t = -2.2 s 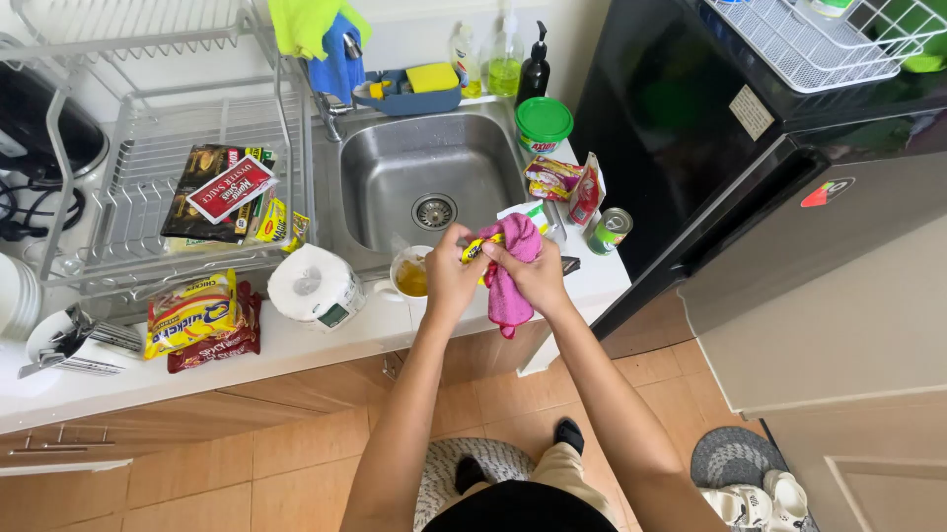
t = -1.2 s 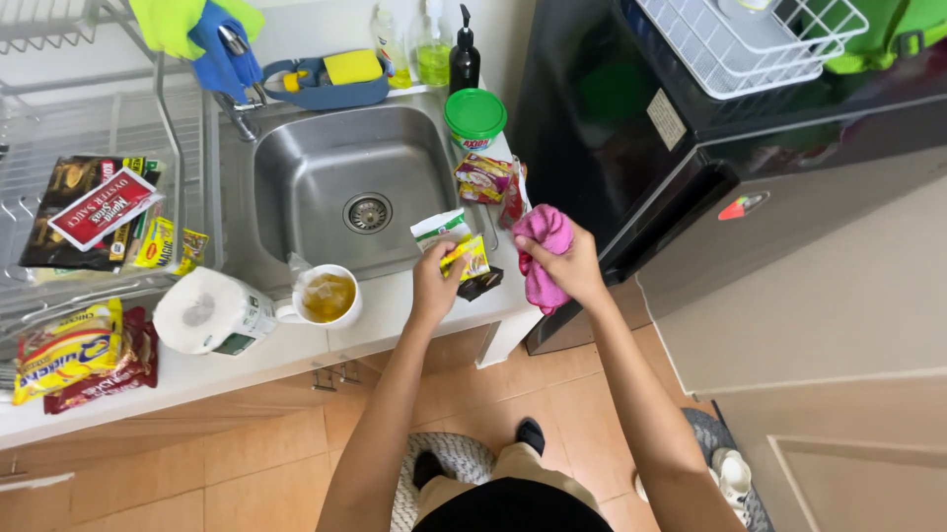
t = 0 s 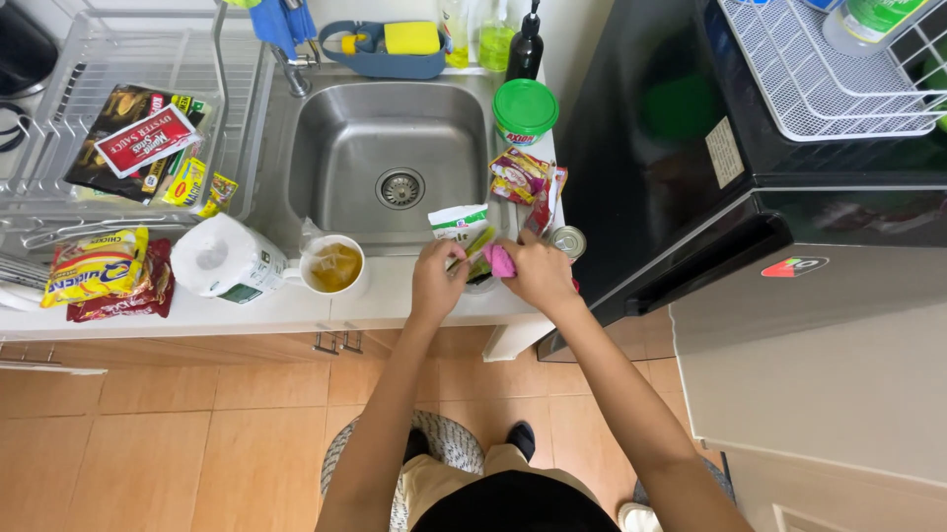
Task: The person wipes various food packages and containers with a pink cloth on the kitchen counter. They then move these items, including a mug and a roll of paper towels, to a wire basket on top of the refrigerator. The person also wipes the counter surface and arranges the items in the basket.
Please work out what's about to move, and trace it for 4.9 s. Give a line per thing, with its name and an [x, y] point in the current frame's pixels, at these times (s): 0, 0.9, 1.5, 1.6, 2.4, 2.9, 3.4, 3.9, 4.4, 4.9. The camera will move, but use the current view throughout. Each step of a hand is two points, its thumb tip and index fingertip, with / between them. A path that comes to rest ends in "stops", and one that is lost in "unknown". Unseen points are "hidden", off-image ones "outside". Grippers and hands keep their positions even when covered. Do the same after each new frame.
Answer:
pink cloth: [502, 262] [450, 261] [460, 239] [477, 244] [553, 289] [563, 311] [534, 288] [504, 293] [515, 293] [536, 292]
small yellow seasoning sachet: [475, 269] [475, 269] [475, 269] [475, 269] [475, 269] [485, 265] [400, 249] [398, 251] [380, 264] [375, 273]
black sachet: [478, 270] [478, 270] [478, 270] [478, 270] [478, 270] [499, 273] [406, 249] [411, 255] [416, 267] hidden
clear zip bag with yellow strip: [476, 245] [450, 208] [359, 283] [373, 278] [380, 265] [403, 266] [403, 266] [403, 266] hidden hidden
left hand: [465, 263]/[459, 256] [450, 240]/[459, 224] [394, 278]/[399, 258] [400, 275]/[398, 259] [412, 276]/[397, 236] [488, 292]/[485, 265] [402, 259]/[398, 242] [406, 279]/[402, 258] [446, 280]/[408, 268] [455, 229]/[422, 205]
right hand: [500, 270]/[498, 244] [447, 251]/[459, 215] [468, 209]/[472, 198] [484, 213]/[489, 199] [534, 262]/[537, 252] [534, 296]/[536, 275] [508, 275]/[510, 252] [475, 283]/[477, 254] [489, 280]/[489, 256] [515, 268]/[533, 244]

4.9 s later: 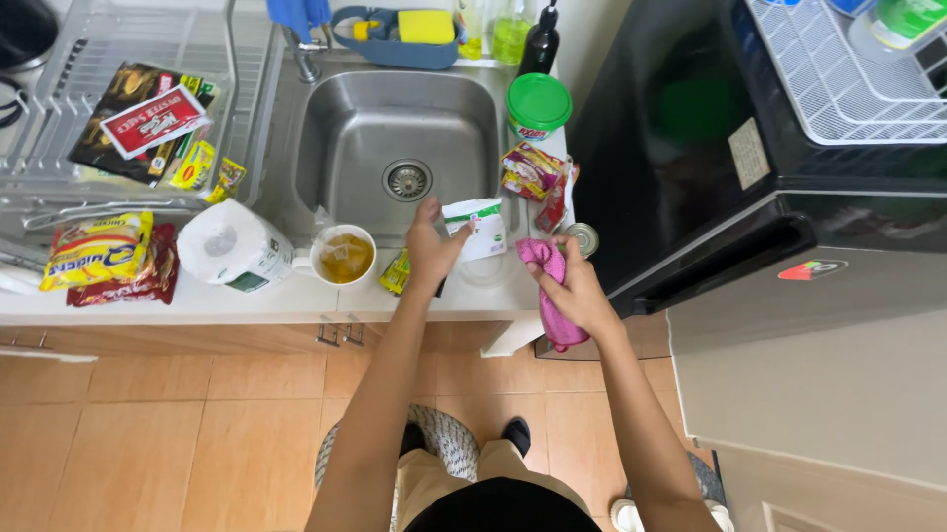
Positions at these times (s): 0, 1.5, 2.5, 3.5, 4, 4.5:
pink cloth: [553, 291] [530, 232] [544, 293] [525, 221] [510, 239] [486, 285]
white and green salt packet: [476, 229] [489, 199] [514, 226] [507, 215] [455, 214] [458, 201]
left hand: [470, 224]/[435, 199] [473, 187]/[486, 181] [510, 178]/[526, 176] [476, 212]/[519, 197] [393, 185]/[462, 166] [408, 207]/[455, 164]
right hand: [533, 266]/[551, 242] [545, 213]/[547, 198] [544, 200]/[490, 191] [552, 174]/[521, 197] [539, 221]/[534, 207] [471, 246]/[487, 229]

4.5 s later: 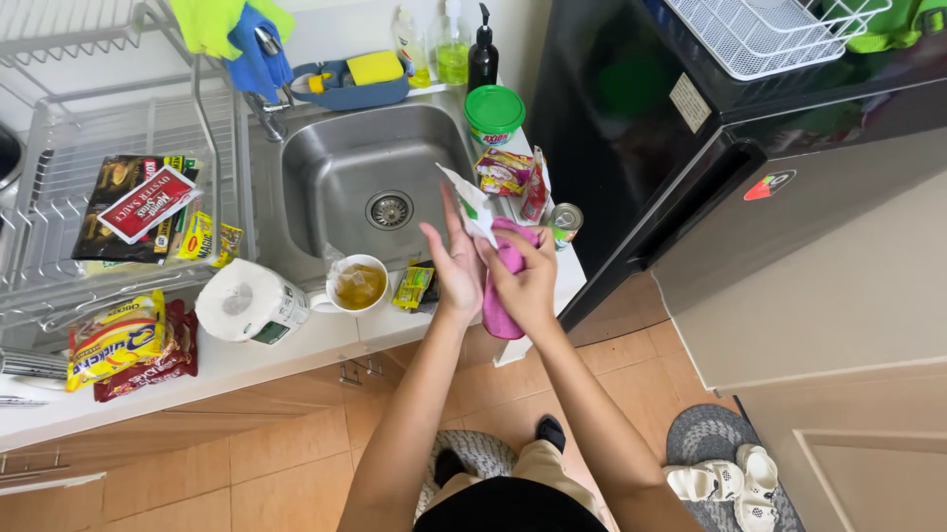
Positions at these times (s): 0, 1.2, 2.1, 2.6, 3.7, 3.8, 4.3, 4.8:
pink cloth: [505, 281] [540, 310] [582, 331] [567, 309] [439, 268] [444, 296] [455, 254] [439, 264]
white and green salt packet: [472, 205] [459, 224] [522, 233] [494, 239] stops
clear round plastic container: hidden [491, 276] [525, 290] [507, 261] [445, 234] [443, 244] [451, 248] [429, 246]
left hand: [419, 227]/[449, 182] [438, 228]/[435, 233] [498, 225]/[479, 223] [453, 202]/[469, 205] [411, 238]/[410, 220] [409, 237]/[417, 223] [413, 240]/[419, 222] [383, 217]/[409, 217]
right hand: [482, 249]/[494, 231] [528, 268]/[540, 264] [561, 292]/[565, 287] [546, 264]/[551, 263] [446, 269]/[431, 245] [445, 286]/[421, 274] [460, 265]/[464, 244] [454, 308]/[449, 278]

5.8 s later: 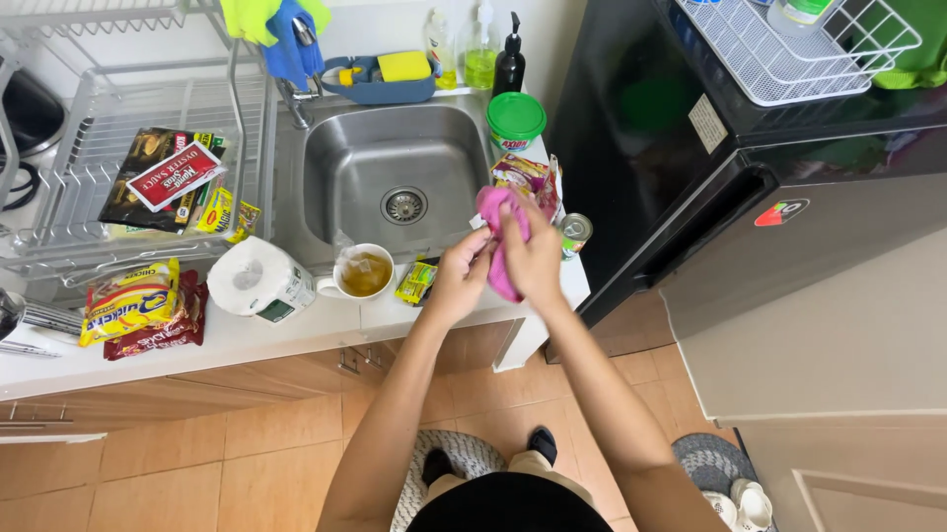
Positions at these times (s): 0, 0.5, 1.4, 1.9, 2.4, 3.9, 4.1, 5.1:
pink cloth: [502, 239] [519, 246] [528, 217] [481, 250] [488, 285] [591, 314] [573, 313] [541, 288]
white and green salt packet: [504, 227] [504, 227] [504, 227] [504, 227] [504, 227] [507, 232] [514, 206] [528, 229]
clear round plastic container: [490, 244] [483, 278] [474, 276] [468, 224] [455, 228] [540, 292] [514, 292] [503, 278]
left hand: [491, 250]/[499, 230] [504, 285]/[508, 263] [472, 261]/[469, 261] [475, 226]/[476, 229] [487, 257]/[482, 244] [495, 228]/[484, 223] [504, 205]/[495, 200] [520, 227]/[510, 218]
right hand: [505, 206]/[506, 183] [503, 210]/[495, 216] [556, 175]/[530, 172] [499, 206]/[483, 205] [487, 224]/[467, 229] [572, 288]/[575, 279] [552, 287]/[550, 283] [540, 253]/[536, 257]

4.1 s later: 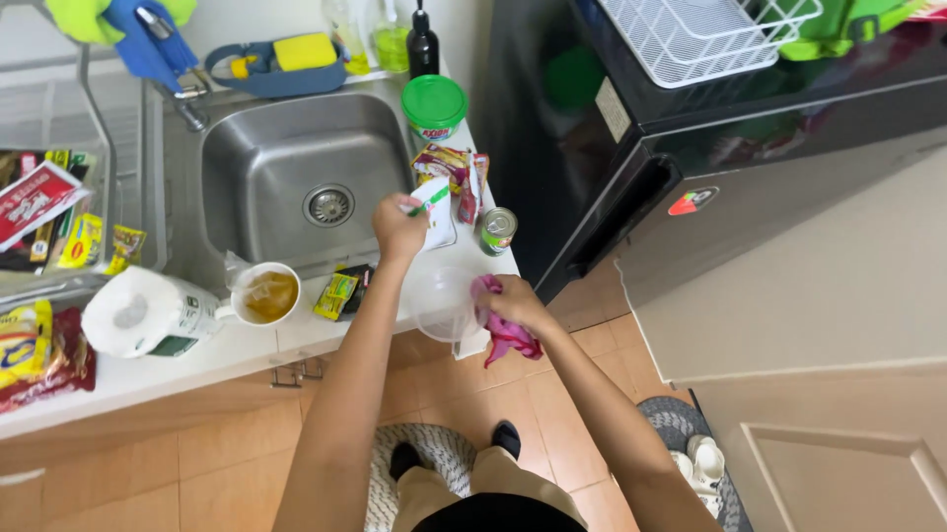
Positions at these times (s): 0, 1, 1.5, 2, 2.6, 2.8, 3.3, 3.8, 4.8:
pink cloth: [503, 321] [475, 293] [475, 293] [478, 295] [494, 286] [498, 284] [407, 351] [408, 364] [507, 348]
small yellow seasoning sachet: [334, 296] [334, 296] [334, 296] [334, 296] [334, 296] [334, 296] [356, 276] [354, 271] [410, 267]
white and green salt packet: [434, 213] [445, 241] [455, 253] [447, 250] [439, 236] [437, 238] [430, 246] stops
clear round plastic container: [447, 300] [440, 283] [443, 282] [447, 280] [440, 269] stops
left hand: [424, 211]/[414, 207] [434, 240]/[421, 231] [453, 267]/[449, 256] [438, 279]/[432, 258] [442, 262]/[421, 222] [436, 241]/[414, 230] [347, 306]/[348, 294] [352, 287]/[351, 285] [457, 255]/[452, 256]
right hand: [479, 297]/[479, 290] [469, 258]/[467, 261] [470, 257]/[473, 259] [468, 262]/[473, 261] [473, 260]/[492, 253] [473, 251]/[491, 248] [376, 325]/[383, 316] [384, 332]/[395, 325] [494, 311]/[496, 308]

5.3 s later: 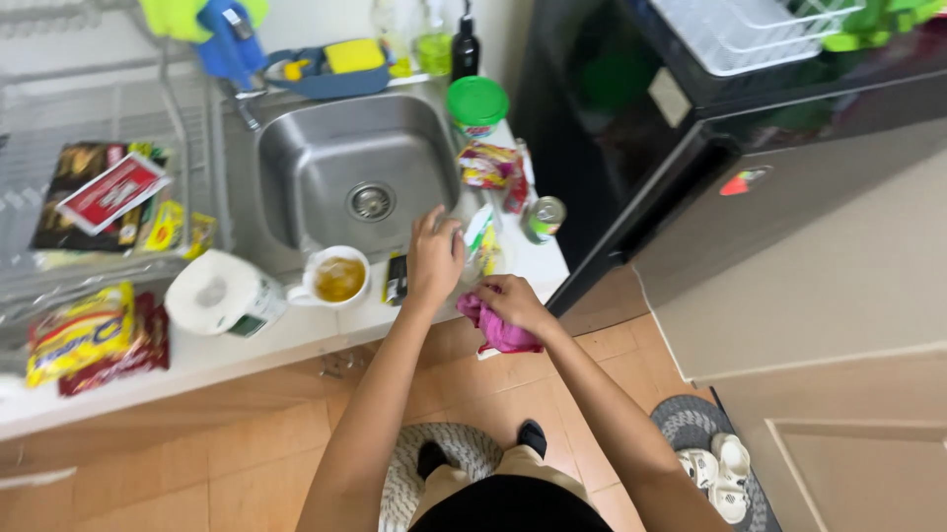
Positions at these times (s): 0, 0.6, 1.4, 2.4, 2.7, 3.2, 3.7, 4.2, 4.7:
pink cloth: [499, 322] [440, 322] [548, 309] [498, 335] [443, 333] [446, 336] [458, 316] [581, 293] [527, 300]
black sachet: [398, 276] [410, 269] [504, 234] [508, 261] [508, 261] [508, 261] [508, 261] [508, 261] hidden
clear zip bag with yellow strip: [389, 287] [389, 287] [389, 287] [389, 287] [401, 274] [408, 270] [410, 239] [417, 220] [479, 265]
left hand: [457, 237]/[452, 224] [404, 306]/[401, 273] [506, 252]/[495, 244] [488, 282]/[471, 263] [402, 303]/[387, 308] [415, 293]/[406, 298] [420, 258]/[415, 255] [421, 244]/[406, 232] [471, 277]/[461, 274]
right hand: [477, 290]/[476, 290] [425, 285]/[423, 288] [542, 274]/[534, 265] [468, 308]/[470, 312] [418, 297]/[436, 272] [419, 298]/[436, 266] [440, 280]/[453, 253] [579, 253]/[572, 246] [504, 264]/[497, 256]

